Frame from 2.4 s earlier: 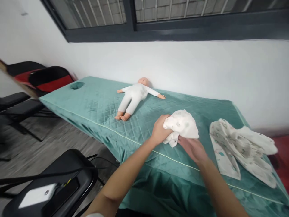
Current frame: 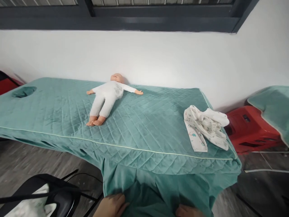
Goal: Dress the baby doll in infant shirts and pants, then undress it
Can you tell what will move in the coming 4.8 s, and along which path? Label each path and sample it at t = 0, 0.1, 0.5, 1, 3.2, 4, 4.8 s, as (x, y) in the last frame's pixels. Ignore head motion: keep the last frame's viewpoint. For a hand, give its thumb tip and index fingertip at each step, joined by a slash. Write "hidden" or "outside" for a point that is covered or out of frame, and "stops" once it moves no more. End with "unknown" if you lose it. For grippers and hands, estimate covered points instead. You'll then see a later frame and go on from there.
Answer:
white infant shirt with teal print: (197, 128) (197, 128) (196, 129) (154, 120) (156, 118) (156, 118) (153, 106)
white infant pants with teal print: (214, 132) (214, 132) (215, 128) hidden hidden (207, 123) (210, 126)
left hand: (128, 200)/(124, 207) (136, 188)/(132, 194) (164, 123)/(164, 124) (149, 115)/(146, 110) (143, 112)/(149, 108) (144, 112)/(149, 110) (157, 90)/(158, 90)

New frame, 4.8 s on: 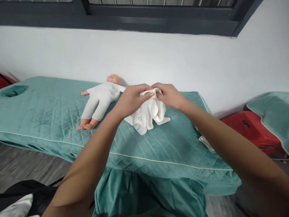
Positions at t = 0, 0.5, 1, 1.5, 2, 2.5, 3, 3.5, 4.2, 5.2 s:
white infant shirt with teal print: (148, 111) (160, 111) (157, 124) (155, 123) (156, 112) stops
left hand: (153, 94)/(154, 94) (126, 93)/(129, 90) (145, 110)/(146, 111) (149, 112)/(145, 106) (149, 102)/(146, 97) (151, 100)/(147, 97) (152, 102)/(147, 99) (153, 109)/(150, 104) (131, 104)/(130, 99) (131, 118)/(133, 113)
right hand: (157, 93)/(149, 90) (197, 97)/(187, 95) (168, 111)/(166, 105) (155, 112)/(162, 104) (158, 103)/(164, 98) (158, 102)/(165, 96) (157, 103)/(163, 99) (156, 110)/(161, 105) (146, 103)/(149, 98) (145, 102)/(145, 97)

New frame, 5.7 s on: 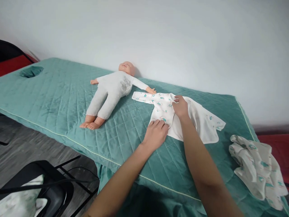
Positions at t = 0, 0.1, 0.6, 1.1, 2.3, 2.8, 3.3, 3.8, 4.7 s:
left hand: (168, 128)/(167, 128) (169, 127)/(168, 128) (144, 117)/(140, 112) (160, 124)/(166, 120) (194, 111)/(195, 108) (168, 105)/(167, 98) (166, 105)/(167, 97) (169, 105)/(169, 102) (171, 106)/(167, 100)
right hand: (174, 103)/(174, 97) (175, 103)/(174, 98) (164, 101)/(164, 98) (202, 110)/(204, 106) (199, 109)/(197, 110) (173, 111)/(177, 105) (181, 109)/(190, 101) (184, 109)/(191, 101) (178, 110)/(183, 103)

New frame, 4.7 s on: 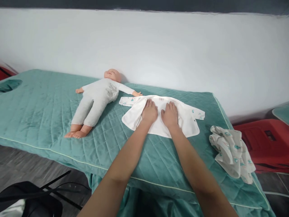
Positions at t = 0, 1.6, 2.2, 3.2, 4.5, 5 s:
baby doll with white cloth body: (101, 92) (124, 92) (163, 107) (168, 111) (174, 110) (169, 109)
white infant shirt with teal print: (160, 116) (150, 117) (150, 117) (143, 117) (148, 115) (147, 115)
left hand: (156, 107)/(153, 102) (107, 86)/(121, 92) (146, 103)/(149, 107) (138, 100)/(138, 101) (139, 108)/(136, 109) (153, 97)/(152, 102)
right hand: (164, 110)/(167, 103) (127, 66)/(137, 65) (169, 88)/(177, 85) (145, 100)/(150, 98) (189, 103)/(189, 102) (185, 103)/(185, 100)

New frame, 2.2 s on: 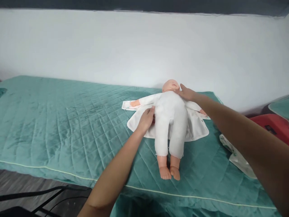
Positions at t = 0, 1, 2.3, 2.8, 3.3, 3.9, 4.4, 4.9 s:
baby doll with white cloth body: (170, 108) (177, 113) (181, 112) (177, 111) (170, 111) (167, 112) (167, 113) (171, 110)
white infant shirt with teal print: (190, 124) (154, 121) (156, 118) (155, 118) (159, 114) (163, 112) (162, 114) (166, 108)
left hand: (153, 106)/(155, 110) (143, 103)/(143, 104) (144, 111)/(141, 113) (160, 100)/(159, 105) (171, 98)/(170, 99) (151, 133)/(155, 123) (151, 138)/(155, 136) (174, 111)/(170, 104)
right hand: (174, 89)/(180, 86) (151, 103)/(155, 100) (197, 103)/(196, 102) (193, 104)/(191, 101) (180, 107)/(178, 100) stops

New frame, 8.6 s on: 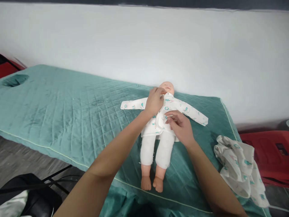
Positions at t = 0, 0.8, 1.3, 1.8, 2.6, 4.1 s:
white infant shirt with teal print: (164, 115) (158, 116) (162, 116) (163, 119) (164, 119) (166, 112)
left hand: (161, 97)/(166, 93) (141, 133)/(145, 127) (143, 136)/(145, 130) (138, 138)/(141, 137) (146, 139)/(150, 139) (129, 97)/(132, 96)
right hand: (168, 118)/(165, 115) (164, 131)/(166, 117) (180, 138)/(178, 134) (186, 145)/(184, 141) (167, 142)/(163, 130) (201, 110)/(202, 108)

